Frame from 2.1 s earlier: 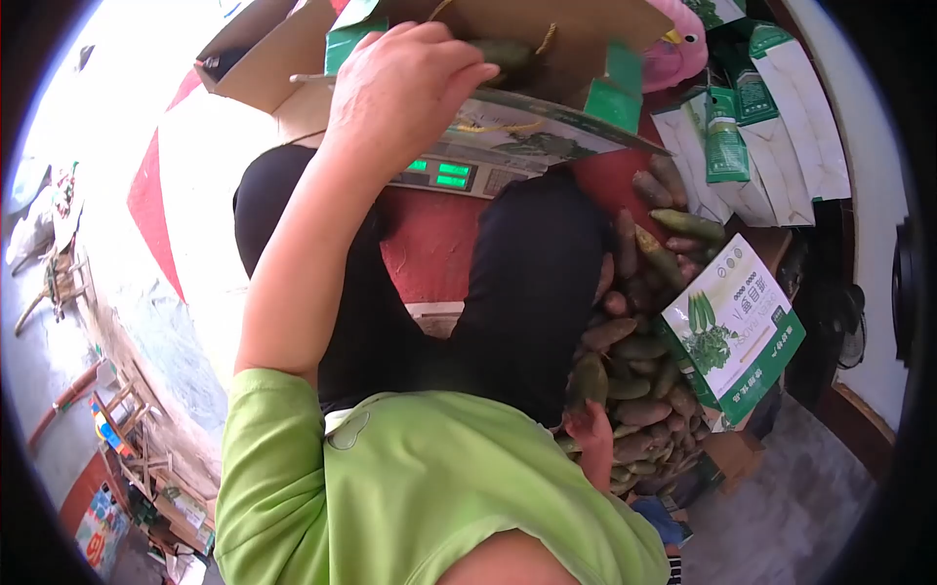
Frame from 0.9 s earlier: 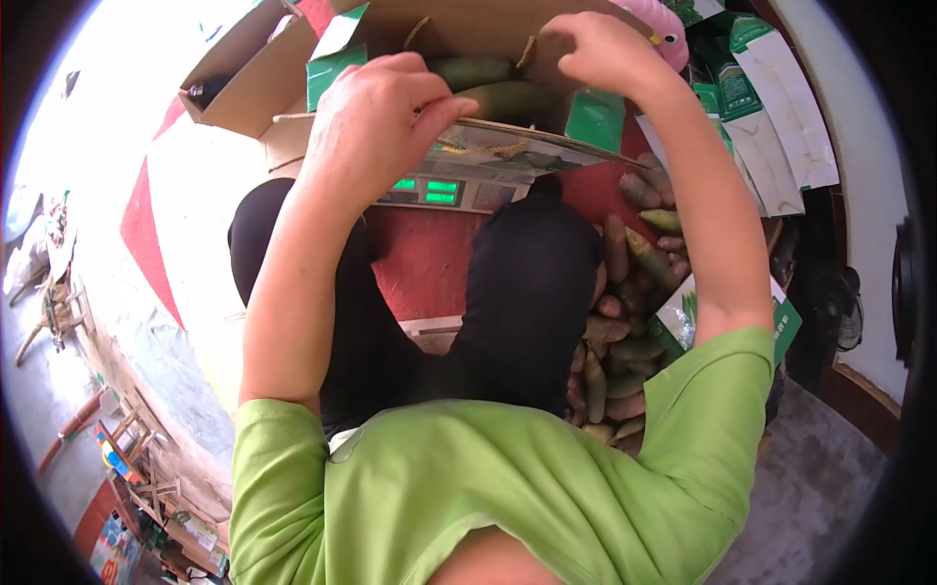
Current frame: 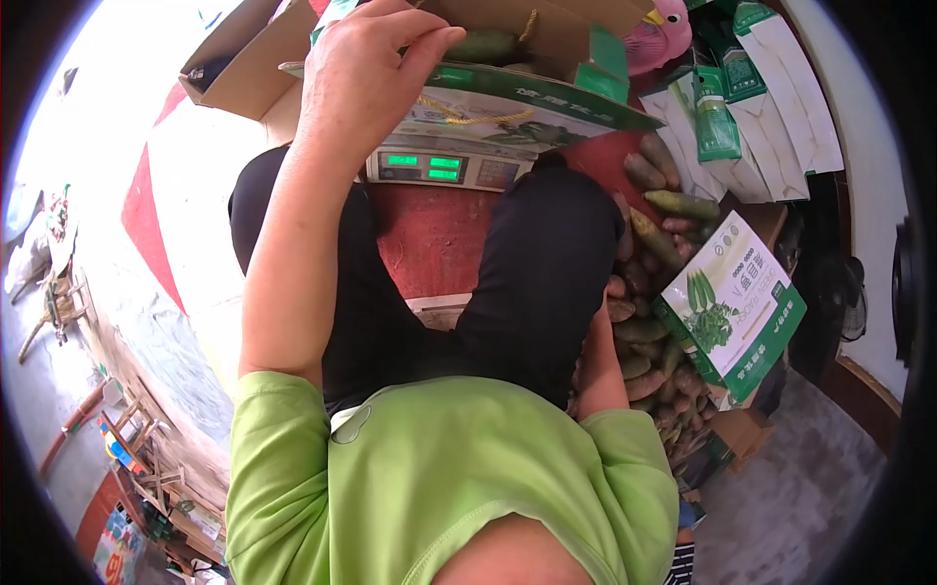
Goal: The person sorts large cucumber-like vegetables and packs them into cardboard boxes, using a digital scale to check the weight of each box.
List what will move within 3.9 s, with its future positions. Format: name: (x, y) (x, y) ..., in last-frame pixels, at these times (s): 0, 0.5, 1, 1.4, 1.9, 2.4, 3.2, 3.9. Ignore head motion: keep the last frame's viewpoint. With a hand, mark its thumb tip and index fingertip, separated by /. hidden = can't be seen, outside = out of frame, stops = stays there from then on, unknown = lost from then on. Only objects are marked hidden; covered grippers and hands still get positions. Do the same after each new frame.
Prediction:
green and white cardboard box: (476, 80) (487, 54) (487, 54) (483, 42) (459, 52) (222, 150) (243, 351) (262, 363)
long green radish: (483, 47) (483, 47) (483, 47) (488, 37) (460, 40) (225, 146) hidden hidden
left hand: (459, 38)/(450, 34) outside (267, 4)/(274, 12) (303, 18)/(326, 39) (288, 49)/(307, 53) (142, 262)/(155, 248) (193, 413)/(209, 399) (107, 307)/(105, 274)
right hand: (576, 270)/(569, 267) (586, 253)/(584, 246) (640, 107)/(632, 98) (631, 81)/(624, 73) (612, 74)/(618, 53) (337, 23)/(360, 1) (229, 246)/(229, 239) (707, 188)/(704, 171)

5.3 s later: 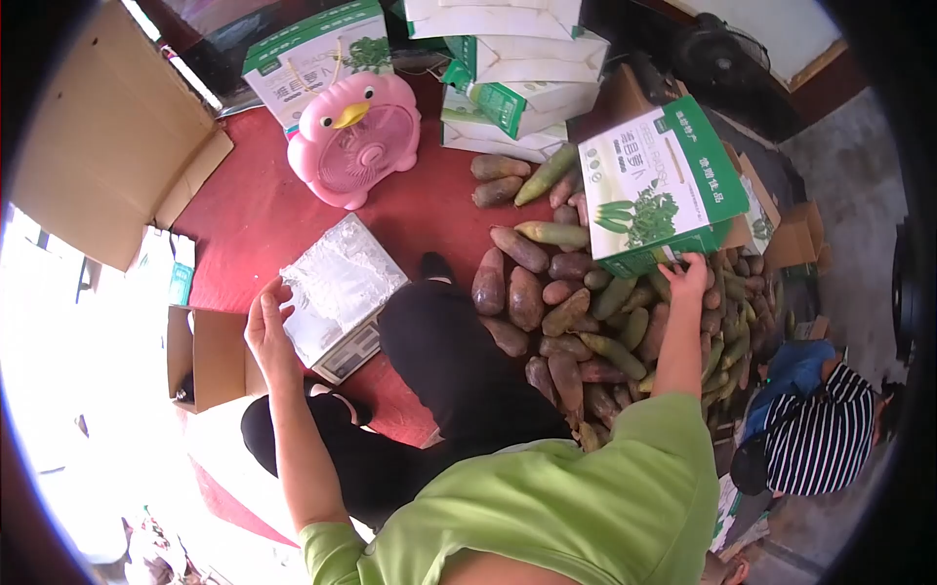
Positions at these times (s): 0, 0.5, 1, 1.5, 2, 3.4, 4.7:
green and white cardboard box: (659, 186) (650, 179) (430, 155) (301, 266) (308, 278) (314, 272) (282, 286)
yellow-green radish: hidden hidden hidden hidden hidden (556, 346) (461, 219)
left hand: (264, 294)/(277, 280) (267, 295)/(275, 278) (317, 318)/(309, 292) (291, 334)/(280, 311) (283, 348)/(272, 317) (278, 337)/(282, 323) (275, 346)/(279, 331)
right hand: (683, 255)/(688, 248) (708, 277)/(703, 254) (595, 166)/(574, 154) (395, 204)/(380, 194) (386, 212)/(374, 201) (569, 319)/(568, 307) (469, 226)/(476, 186)

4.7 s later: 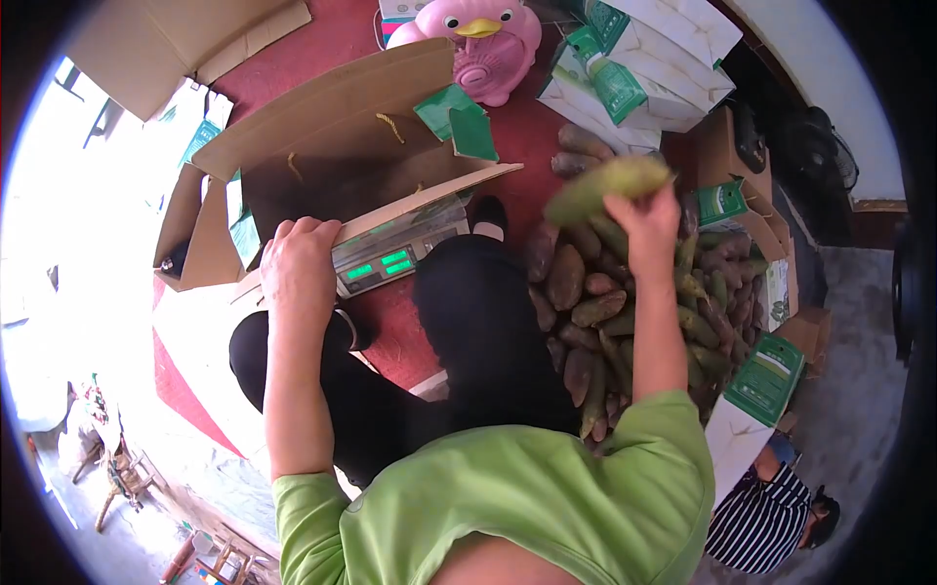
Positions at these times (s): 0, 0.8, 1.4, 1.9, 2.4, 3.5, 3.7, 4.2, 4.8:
green and white cardboard box: (351, 175) (360, 173) (388, 180) (398, 176) (364, 174) (337, 173) (337, 181) (385, 182) (391, 174)
green radish with long root: hidden hidden hidden hidden (653, 277) (340, 190) (328, 194) hidden hidden
right hand: (608, 199)/(627, 164) (370, 200)/(352, 169) (627, 298)/(632, 286) (621, 309)/(631, 293) (666, 276)/(669, 273) (319, 164)/(332, 156) (329, 163)/(334, 156) (613, 206)/(611, 198) (655, 336)/(663, 328)

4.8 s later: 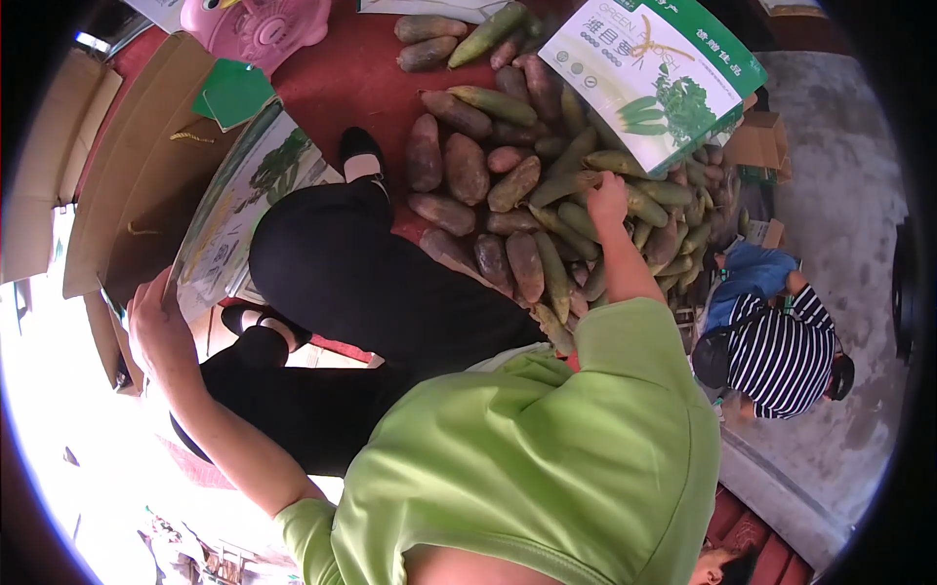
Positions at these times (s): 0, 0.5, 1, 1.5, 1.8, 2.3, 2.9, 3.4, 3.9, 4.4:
green and white cardboard box: (190, 190) (180, 206) (158, 224) (157, 236) (159, 193) (188, 194) (203, 186) (172, 205) (155, 222) (143, 230)
long green radish: (564, 187) (556, 194) (513, 130) (129, 193) hidden hidden hidden hidden hidden hidden
thick green radish: hidden hidden hidden hidden hidden hidden (601, 280) (530, 199) (223, 55) (152, 247)
left hand: (162, 292)/(167, 269) (162, 298)/(166, 273) (165, 302)/(168, 276) (164, 304)/(166, 279) (163, 296)/(165, 273) (164, 299)/(168, 272) (163, 288)/(165, 270) (163, 302)/(167, 274) (172, 309)/(169, 281) (174, 309)/(171, 285)
right hand: (591, 189)/(597, 178) (583, 206)/(578, 182) (553, 154)/(552, 117) (170, 148)/(145, 136) (136, 249)/(108, 223) (465, 140)/(466, 123) (597, 247)/(611, 220) (531, 224)/(545, 202) (309, 82)/(300, 7) (180, 220)/(168, 200)

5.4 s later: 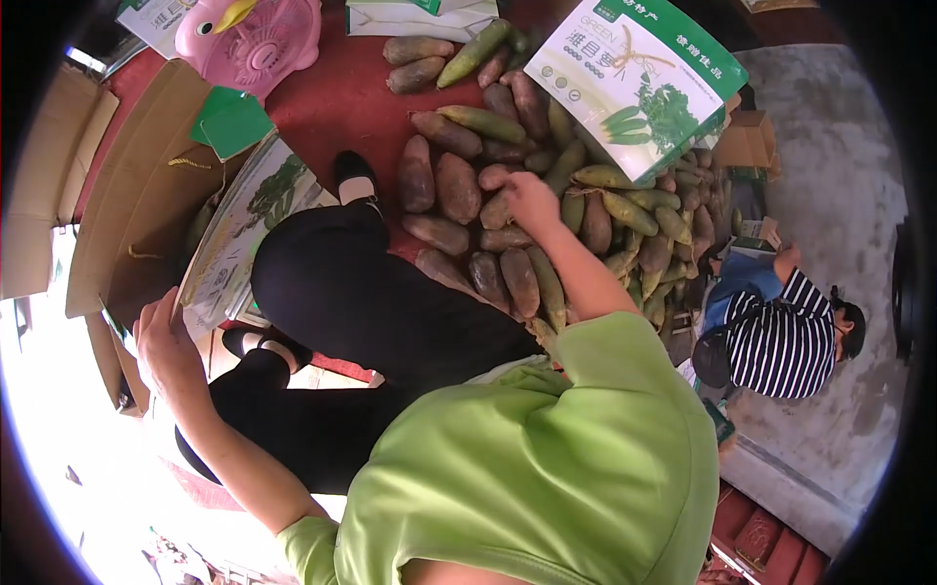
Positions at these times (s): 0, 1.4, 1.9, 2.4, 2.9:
green and white cardboard box: (190, 205) (158, 244) (155, 255) (153, 250) (190, 210)
yellow-green radish with root: (605, 177) (583, 184) (226, 55) hidden hidden
right hand: (510, 193)/(509, 178) (607, 151)/(598, 153) unknown

